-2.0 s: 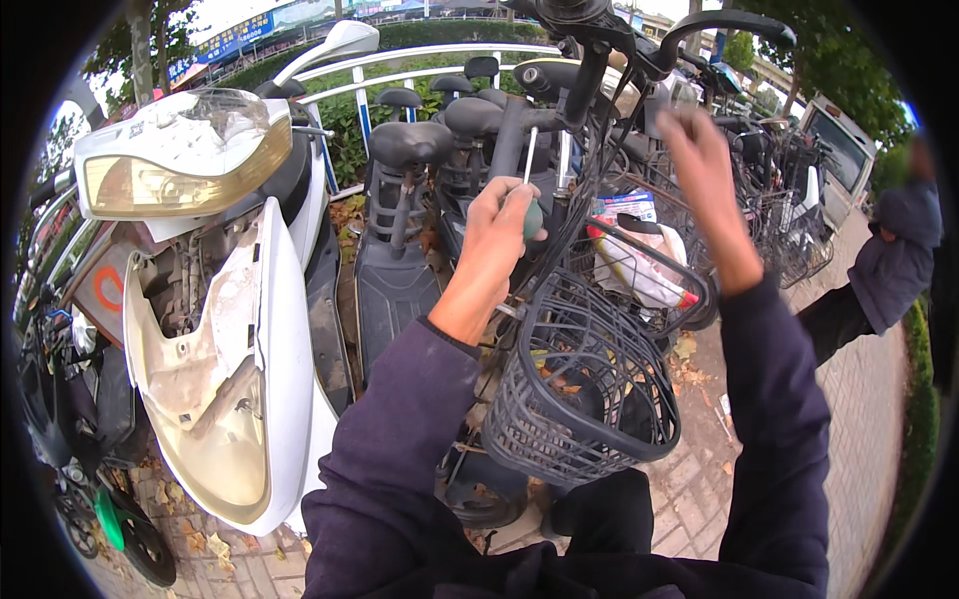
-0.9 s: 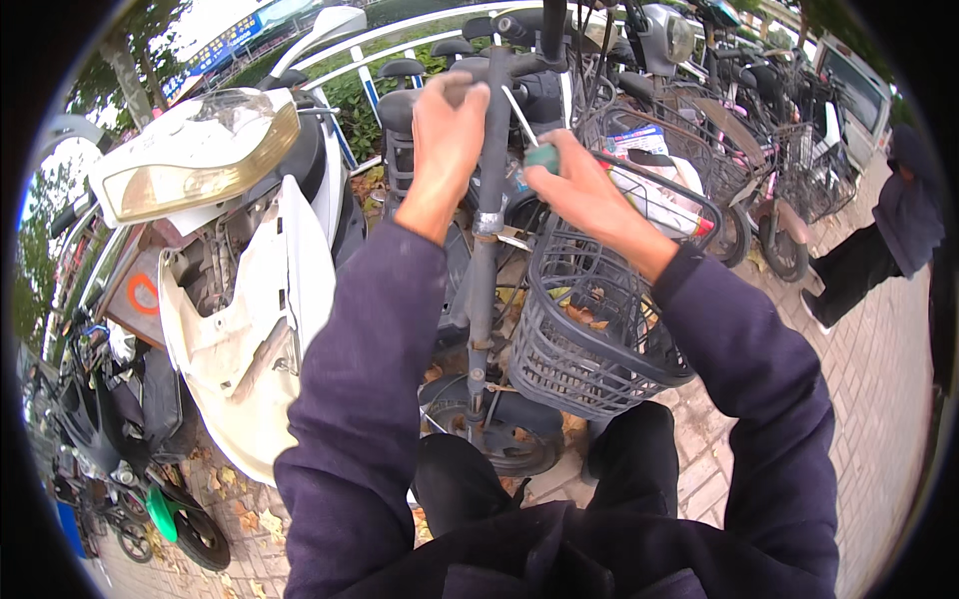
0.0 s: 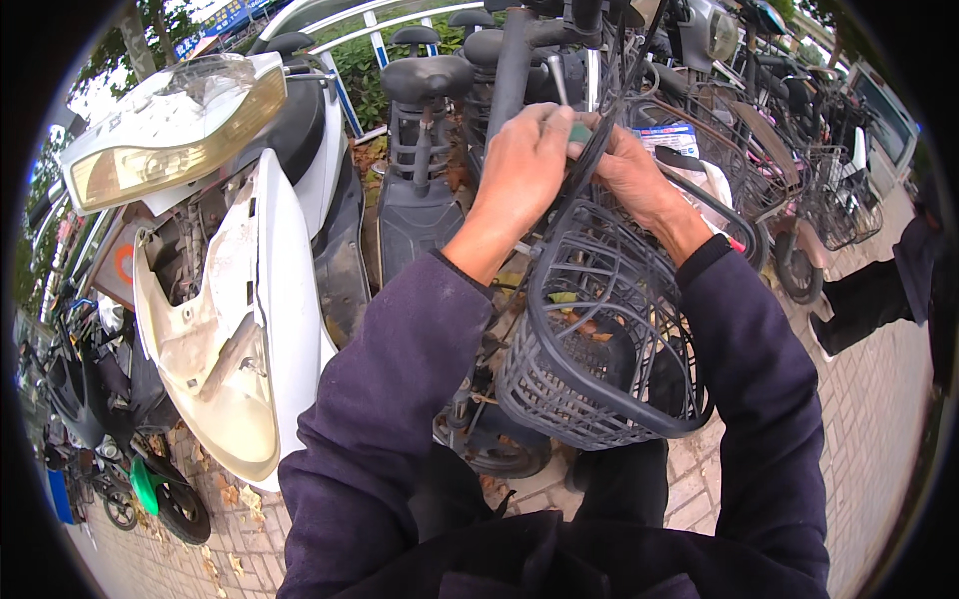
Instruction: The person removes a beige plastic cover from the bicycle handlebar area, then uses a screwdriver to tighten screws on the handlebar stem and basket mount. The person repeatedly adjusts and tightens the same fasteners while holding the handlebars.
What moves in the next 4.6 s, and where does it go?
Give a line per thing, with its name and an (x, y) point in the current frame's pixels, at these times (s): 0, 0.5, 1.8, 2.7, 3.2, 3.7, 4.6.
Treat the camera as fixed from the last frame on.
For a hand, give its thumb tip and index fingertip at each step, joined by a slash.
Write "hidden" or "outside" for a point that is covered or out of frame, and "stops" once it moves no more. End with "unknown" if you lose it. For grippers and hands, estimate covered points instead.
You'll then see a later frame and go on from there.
green-handled screwdriver: (571, 120) (575, 143) (399, 438) (427, 388) (425, 395) (414, 384) (421, 389)
left hand: (564, 117)/(559, 120) (524, 183)/(511, 164) (387, 417)/(408, 401) (427, 371)/(440, 367) (423, 375)/(438, 372) (422, 369)/(432, 365) (447, 401)/(424, 355)
right hand: (567, 145)/(560, 121) (573, 171)/(574, 146) (651, 504)/(651, 495) (601, 559)/(598, 557) (581, 450)/(589, 430) (461, 339)/(474, 312) (735, 423)/(736, 422)

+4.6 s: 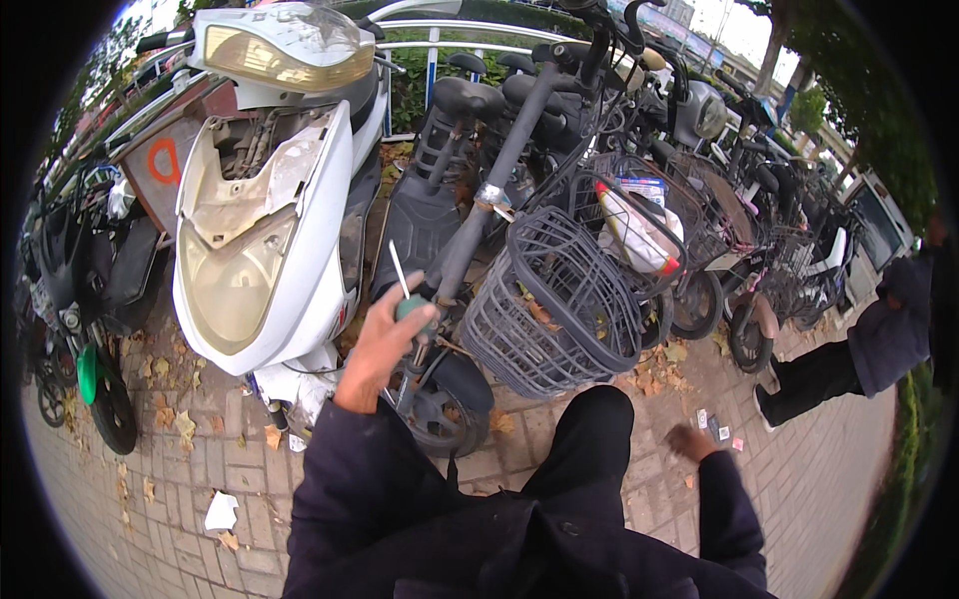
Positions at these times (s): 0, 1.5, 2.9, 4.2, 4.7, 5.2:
green-handled screwdriver: (408, 297) (551, 126) (559, 131) (559, 131) (547, 125) (550, 129)
left hand: (428, 304)/(416, 277) (559, 115)/(569, 120) (553, 121)/(570, 125) (556, 122)/(563, 132) (559, 118)/(550, 125) (529, 106)/(554, 129)
right hand: (665, 443)/(666, 443) (603, 42)/(592, 37) (581, 48)/(569, 41) stops

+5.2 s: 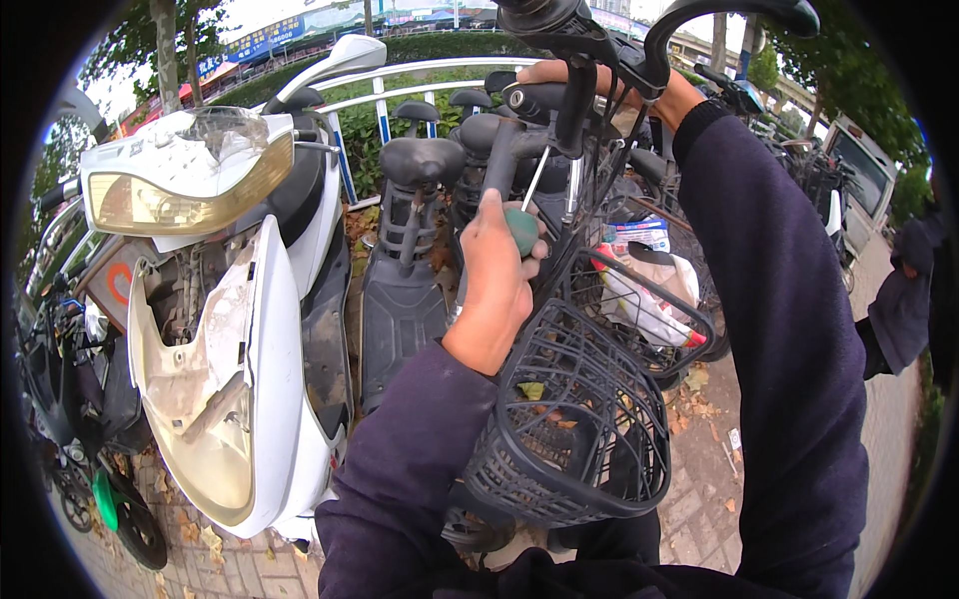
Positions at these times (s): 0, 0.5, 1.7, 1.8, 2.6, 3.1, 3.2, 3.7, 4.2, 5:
left hand: (489, 187)/(528, 209) (563, 216)/(525, 206) (534, 194)/(517, 209) (536, 196)/(516, 205) (490, 190)/(542, 212) (528, 203)/(549, 215) (531, 206)/(547, 215) (547, 207)/(537, 212) (500, 196)/(526, 213) (539, 199)/(532, 210)
right hand: (542, 87)/(525, 77) (545, 93)/(515, 74) (547, 93)/(518, 74) (548, 95)/(518, 76) (544, 91)/(520, 73) (534, 68)/(532, 69) stops

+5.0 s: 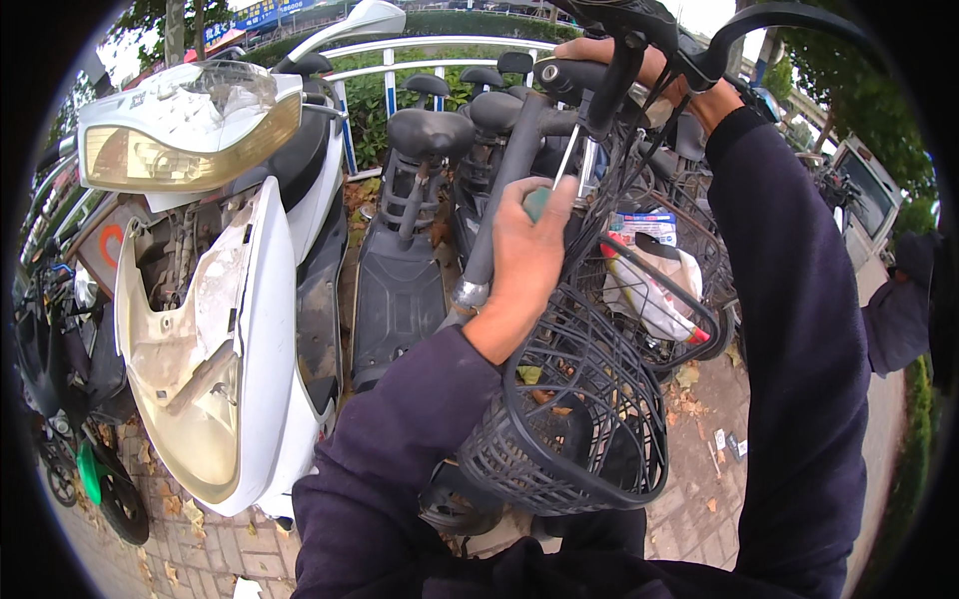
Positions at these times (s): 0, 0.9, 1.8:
left hand: (561, 178)/(550, 189) (588, 191)/(559, 189) (544, 169)/(567, 176)
right hand: (567, 50)/(560, 52) (576, 62)/(560, 54) (582, 65)/(551, 57)

